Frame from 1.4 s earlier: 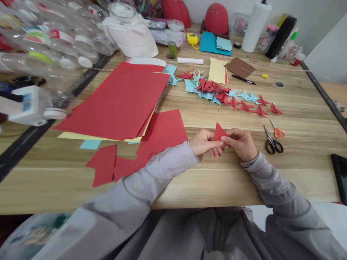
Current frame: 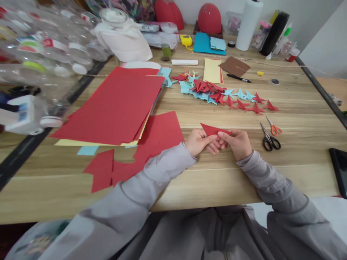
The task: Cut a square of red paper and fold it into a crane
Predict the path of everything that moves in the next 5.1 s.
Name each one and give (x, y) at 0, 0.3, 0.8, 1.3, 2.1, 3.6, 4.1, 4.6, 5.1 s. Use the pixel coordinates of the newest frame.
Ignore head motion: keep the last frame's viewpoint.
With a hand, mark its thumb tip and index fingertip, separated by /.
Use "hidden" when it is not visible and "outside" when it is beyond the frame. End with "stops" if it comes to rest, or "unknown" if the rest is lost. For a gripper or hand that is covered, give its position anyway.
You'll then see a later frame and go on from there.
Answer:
small folded red paper: (213, 131) (211, 130) (212, 130) (212, 130) (214, 129) (215, 127) (219, 127) (219, 127) (215, 125)
left hand: (222, 137)/(220, 143) (221, 135)/(219, 142) (222, 137)/(220, 143) (223, 140)/(219, 141) (223, 139)/(219, 137) (221, 136)/(210, 139) (222, 135)/(214, 139) (222, 137)/(220, 139) (219, 133)/(210, 137)
right hand: (217, 132)/(221, 139) (222, 128)/(221, 139) (217, 134)/(222, 139) (217, 134)/(220, 140) (217, 135)/(228, 140) (226, 126)/(233, 137) (220, 134)/(224, 138) (218, 138)/(222, 140) (228, 127)/(240, 133)

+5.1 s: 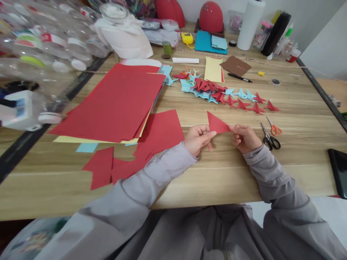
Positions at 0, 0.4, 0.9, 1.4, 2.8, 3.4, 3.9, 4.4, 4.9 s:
small folded red paper: (216, 124) (212, 122) (217, 129) (217, 132) (217, 135) (217, 134) (219, 134) stops
left hand: (220, 132)/(211, 136) (216, 129)/(206, 136) (212, 126)/(209, 135) (215, 140)/(218, 137) (214, 140)/(218, 137) (216, 142)/(216, 142) (215, 143)/(215, 140) (217, 143)/(212, 146) (216, 143)/(217, 140)
right hand: (229, 126)/(240, 133) (228, 128)/(232, 123) (226, 131)/(221, 131) (221, 136)/(217, 137) (221, 137)/(219, 139) stops

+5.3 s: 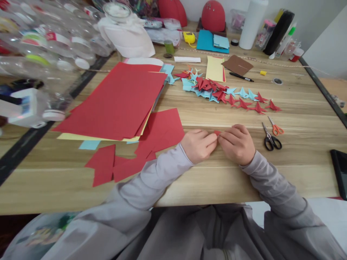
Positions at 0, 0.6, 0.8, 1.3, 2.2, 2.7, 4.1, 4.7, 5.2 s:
small folded red paper: (217, 134) (217, 129) (215, 126) (226, 131) (225, 139) (223, 146) (216, 130) (216, 129) (215, 125)
left hand: (215, 141)/(214, 143) (206, 134)/(207, 136) (205, 132)/(206, 134) (218, 135)/(218, 137) (220, 142)/(213, 149) (220, 143)/(213, 151) (218, 133)/(213, 138) (216, 132)/(210, 138) (215, 129)/(208, 136)
right hand: (221, 139)/(217, 142) (232, 131)/(228, 133) (236, 127)/(233, 126) (221, 133)/(221, 137) (214, 137)/(221, 141) (226, 127)/(224, 136) (212, 141)/(216, 142) (214, 137)/(218, 145) (217, 135)/(227, 145)

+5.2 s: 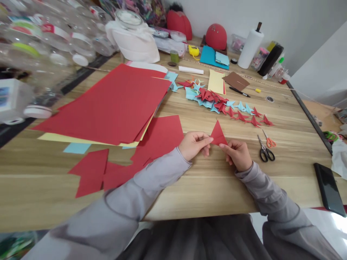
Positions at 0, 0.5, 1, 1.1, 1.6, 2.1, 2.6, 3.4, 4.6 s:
small folded red paper: (218, 135) (214, 133) (219, 133) (217, 135) (216, 140) (217, 145) (222, 145) (226, 152) (219, 148)
left hand: (218, 140)/(210, 146) (214, 136)/(207, 146) (218, 139)/(212, 138) (220, 142)/(214, 134) (221, 140)/(219, 139) (220, 141)/(221, 141) (220, 144)/(223, 139) (223, 145)/(226, 148) (221, 145)/(219, 142)
right hand: (219, 145)/(228, 155) (230, 136)/(227, 149) (223, 143)/(222, 146) (223, 145)/(221, 146) (215, 155)/(216, 151) (219, 148)/(220, 154) (223, 148)/(222, 142) (224, 149)/(225, 149) (228, 143)/(225, 145)

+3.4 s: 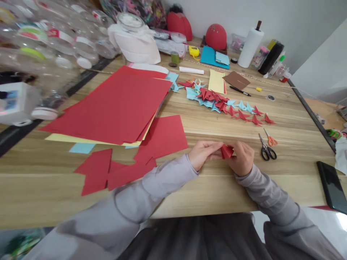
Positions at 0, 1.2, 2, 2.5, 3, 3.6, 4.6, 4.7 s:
small folded red paper: (227, 151) (221, 146) (217, 153) (217, 148) (217, 147) (221, 148) (217, 151) (217, 152)
left hand: (223, 143)/(227, 147) (222, 144)/(220, 141) (221, 141)/(219, 150) (221, 144)/(221, 144) (222, 149)/(218, 147) (225, 152)/(221, 143) (222, 144)/(219, 148) (222, 144)/(218, 148)
right hand: (225, 148)/(226, 148) (229, 141)/(226, 143) (221, 146)/(221, 149) stops

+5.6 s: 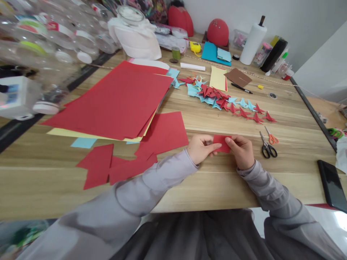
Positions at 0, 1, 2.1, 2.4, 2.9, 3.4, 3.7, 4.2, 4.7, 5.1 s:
small folded red paper: (221, 144) (224, 136) (218, 137) (217, 141) (221, 134) (220, 134) (217, 130) (219, 132) (222, 126) (225, 126)
left hand: (225, 146)/(220, 148) (222, 138)/(214, 142) (225, 133)/(222, 131) (224, 130)/(221, 134) (228, 120)/(224, 126) (225, 120)/(217, 129) (219, 117)/(215, 125) (221, 117)/(214, 130) (228, 129)/(224, 125) (227, 133)/(222, 118)
right hand: (225, 139)/(224, 144) (224, 139)/(223, 141) (217, 141)/(222, 143) (221, 137)/(223, 147) (225, 127)/(225, 134) (226, 127)/(228, 139) (228, 127)/(229, 141) (224, 128)/(226, 135) (230, 125)/(228, 132) (231, 124)/(230, 129)

